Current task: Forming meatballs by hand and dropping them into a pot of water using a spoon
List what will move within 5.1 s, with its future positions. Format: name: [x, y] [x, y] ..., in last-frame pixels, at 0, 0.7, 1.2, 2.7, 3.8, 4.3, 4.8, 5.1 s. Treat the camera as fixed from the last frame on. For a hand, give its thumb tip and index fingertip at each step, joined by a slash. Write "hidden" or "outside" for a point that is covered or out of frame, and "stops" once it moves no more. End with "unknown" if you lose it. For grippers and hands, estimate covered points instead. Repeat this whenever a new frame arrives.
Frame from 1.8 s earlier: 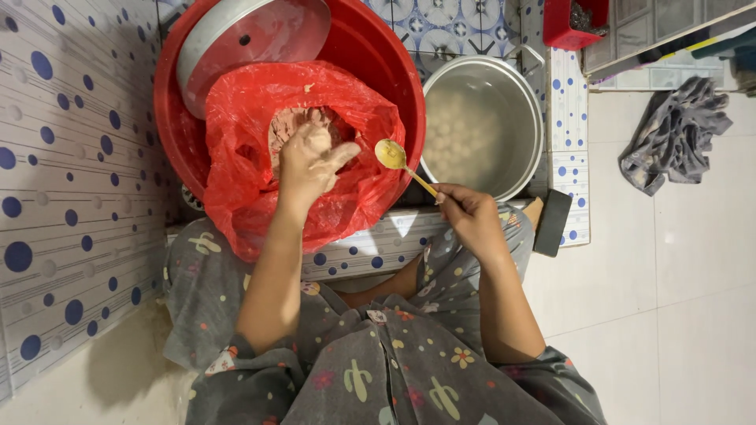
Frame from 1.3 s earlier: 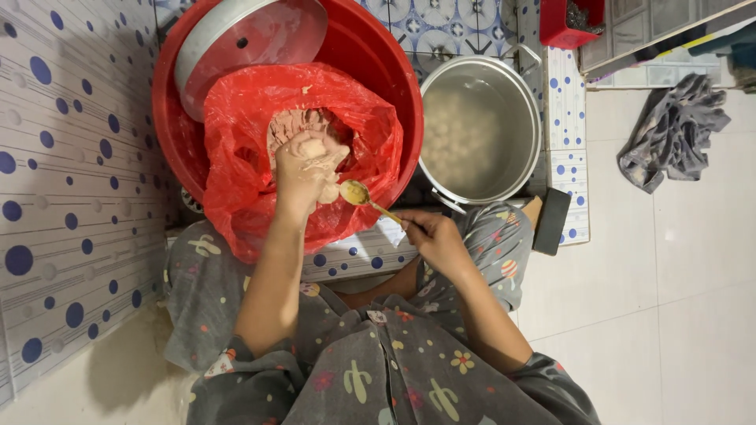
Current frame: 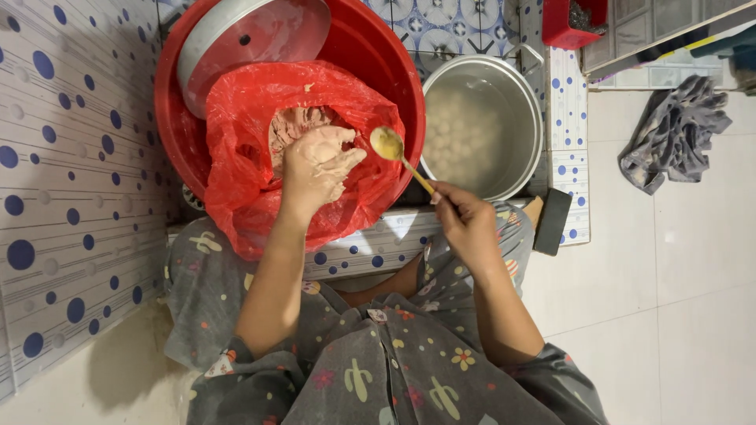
gold spoon: [403, 162] [357, 169] [449, 151] [412, 176] [419, 177] [404, 172] [370, 171] [370, 183]
pale meatball: [323, 144] [333, 155] [436, 141] hidden hidden hidden hidden hidden
pale meatball: hidden hidden hidden hidden [326, 166] [335, 163] [328, 163] [351, 171]
left hand: [363, 152]/[351, 136] [337, 169]/[334, 156] [339, 156]/[332, 160] [344, 151]/[330, 151] [359, 170]/[345, 171] [368, 173]/[358, 160] [357, 174]/[354, 168] [341, 175]/[341, 167]
right hand: [434, 197]/[426, 186] [394, 195]/[383, 186] [464, 177]/[462, 169] [426, 210]/[419, 200] [427, 214]/[423, 202] [429, 211]/[424, 199] [405, 207]/[400, 204] [405, 204]/[397, 201]

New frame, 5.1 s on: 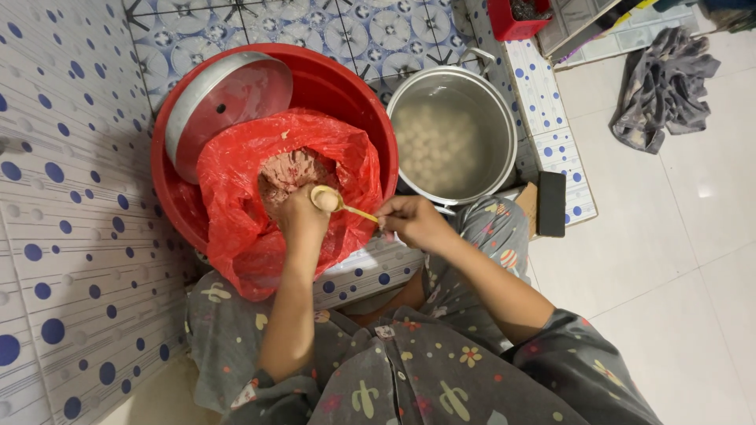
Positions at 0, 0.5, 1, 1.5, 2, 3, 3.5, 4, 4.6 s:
gold spoon: [346, 208] [421, 160] [425, 146] [368, 209] [362, 224] [370, 219] [372, 213] [356, 185] [323, 200]
pale meatball: [326, 201] [408, 154] hidden hidden hidden hidden hidden hidden hidden
left hand: [326, 206]/[325, 199] [321, 197]/[316, 201] [316, 192]/[311, 201] [332, 190]/[314, 184] [326, 186]/[313, 180] [340, 193]/[325, 200] [330, 193]/[321, 206] [345, 191]/[326, 184] [326, 198]/[320, 205]
right hand: [382, 220]/[374, 219] [439, 170]/[431, 166] [442, 162]/[438, 158] [400, 223]/[390, 218] [396, 230]/[387, 228] [401, 236]/[393, 231] [403, 231]/[397, 226] [393, 212]/[383, 205] [363, 221]/[350, 216]

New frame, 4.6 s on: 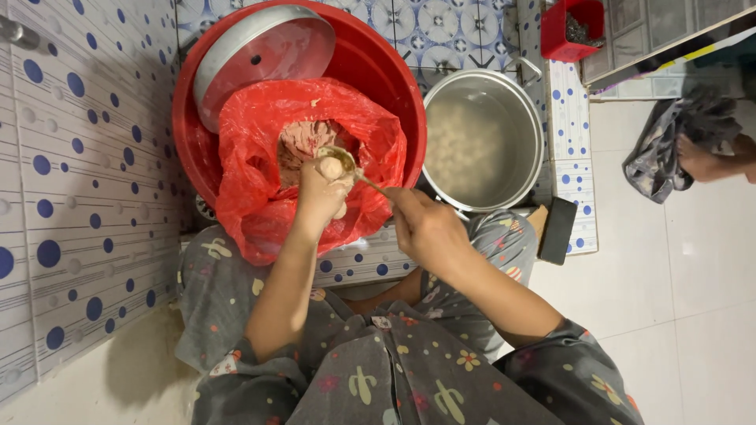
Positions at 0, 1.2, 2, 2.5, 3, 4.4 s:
gold spoon: [358, 176] [366, 216] [414, 183] [416, 178] [414, 179] [372, 196]
pale meatball: hidden hidden [332, 162] [327, 169] [331, 166] [355, 183]
left hand: [352, 175]/[345, 181] [342, 149]/[337, 156] [368, 172]/[346, 167] [360, 170]/[345, 175] [367, 171]/[353, 162] [352, 191]/[349, 176]
right hand: [393, 207]/[381, 198] [399, 228]/[390, 225] [447, 210]/[435, 202] [447, 205]/[437, 199] [444, 207]/[436, 200] [406, 216]/[398, 210]

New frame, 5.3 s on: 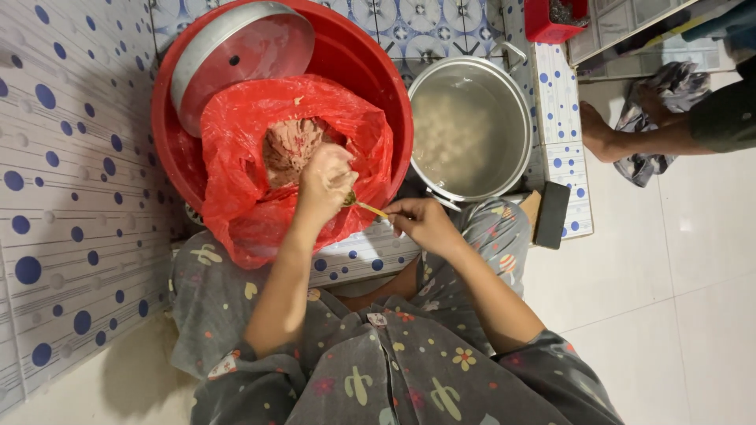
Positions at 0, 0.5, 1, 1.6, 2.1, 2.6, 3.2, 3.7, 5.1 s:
gold spoon: [364, 205] [348, 195] [339, 187] [381, 162] [382, 162] [382, 161] [383, 160] [386, 158] [434, 154]
pale meatball: hidden hidden hidden hidden [304, 164] hidden hidden [313, 166] [420, 142]
left hand: [354, 177]/[344, 157] [280, 133]/[307, 156] [287, 144]/[303, 156] [328, 154]/[325, 155] [334, 166]/[326, 169] [336, 162]/[328, 143] [336, 165]/[331, 164] [348, 170]/[324, 186] [334, 175]/[329, 179]
right hand: [391, 217]/[382, 213] [385, 217]/[372, 207] [372, 207]/[358, 196] [407, 192]/[400, 181] [406, 191]/[401, 181] [407, 191]/[401, 180] [410, 190]/[404, 179] [413, 190]/[408, 178] [458, 180]/[452, 171]

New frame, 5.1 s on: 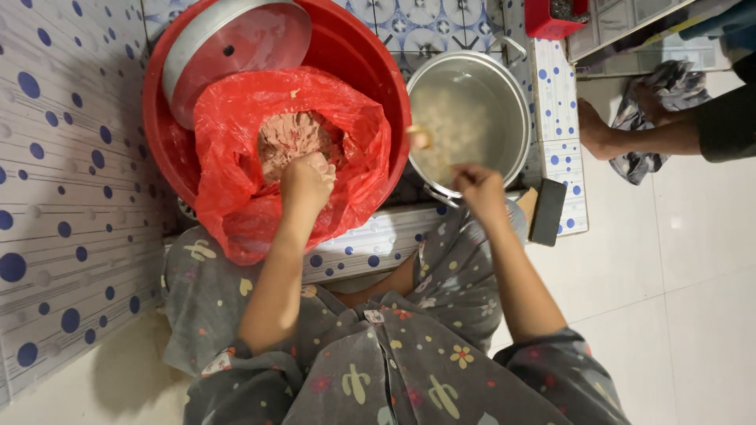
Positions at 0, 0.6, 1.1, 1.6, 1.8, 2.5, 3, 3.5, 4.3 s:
gold spoon: [433, 151] [552, 136] [554, 199] [551, 153] [494, 137] [467, 130] [461, 127] [464, 129] [473, 132]
left hand: [331, 171]/[326, 175] [321, 166]/[313, 169] [321, 172]/[310, 180] [323, 155]/[300, 161] [319, 160]/[304, 157] [314, 161]/[293, 142] [307, 169]/[299, 154] [298, 109]/[293, 103] [296, 138]/[285, 130]
right hand: [457, 179]/[451, 169] [547, 166]/[539, 166] [548, 222]/[550, 221] [546, 186]/[540, 184] [496, 174]/[490, 175] [475, 160]/[467, 161] [468, 159]/[460, 160] [471, 161]/[461, 164] [476, 162]/[467, 165]

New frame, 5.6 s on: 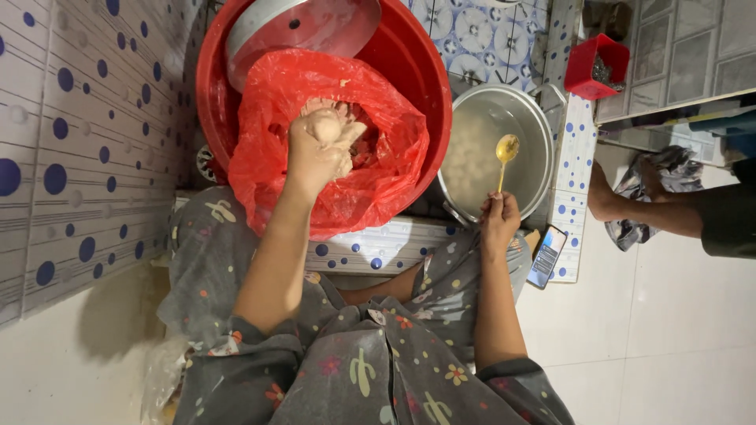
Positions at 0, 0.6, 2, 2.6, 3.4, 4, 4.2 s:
gold spoon: [503, 164] [465, 156] [394, 164] [480, 163] [437, 263] [407, 266] [395, 269]
pale meatball: [326, 128] [332, 128] [379, 147] hidden hidden hidden hidden
left hand: [361, 123]/[346, 121] [367, 135]/[348, 127] [349, 155]/[349, 144] [370, 140]/[352, 149] [413, 189]/[409, 182] [414, 218]/[368, 153] [427, 191]/[422, 202]
right hand: [500, 194]/[490, 195] [469, 193]/[458, 196] [422, 192]/[413, 183] [488, 192]/[486, 184] [471, 285]/[460, 279] [438, 285]/[428, 281] [427, 286]/[416, 281]

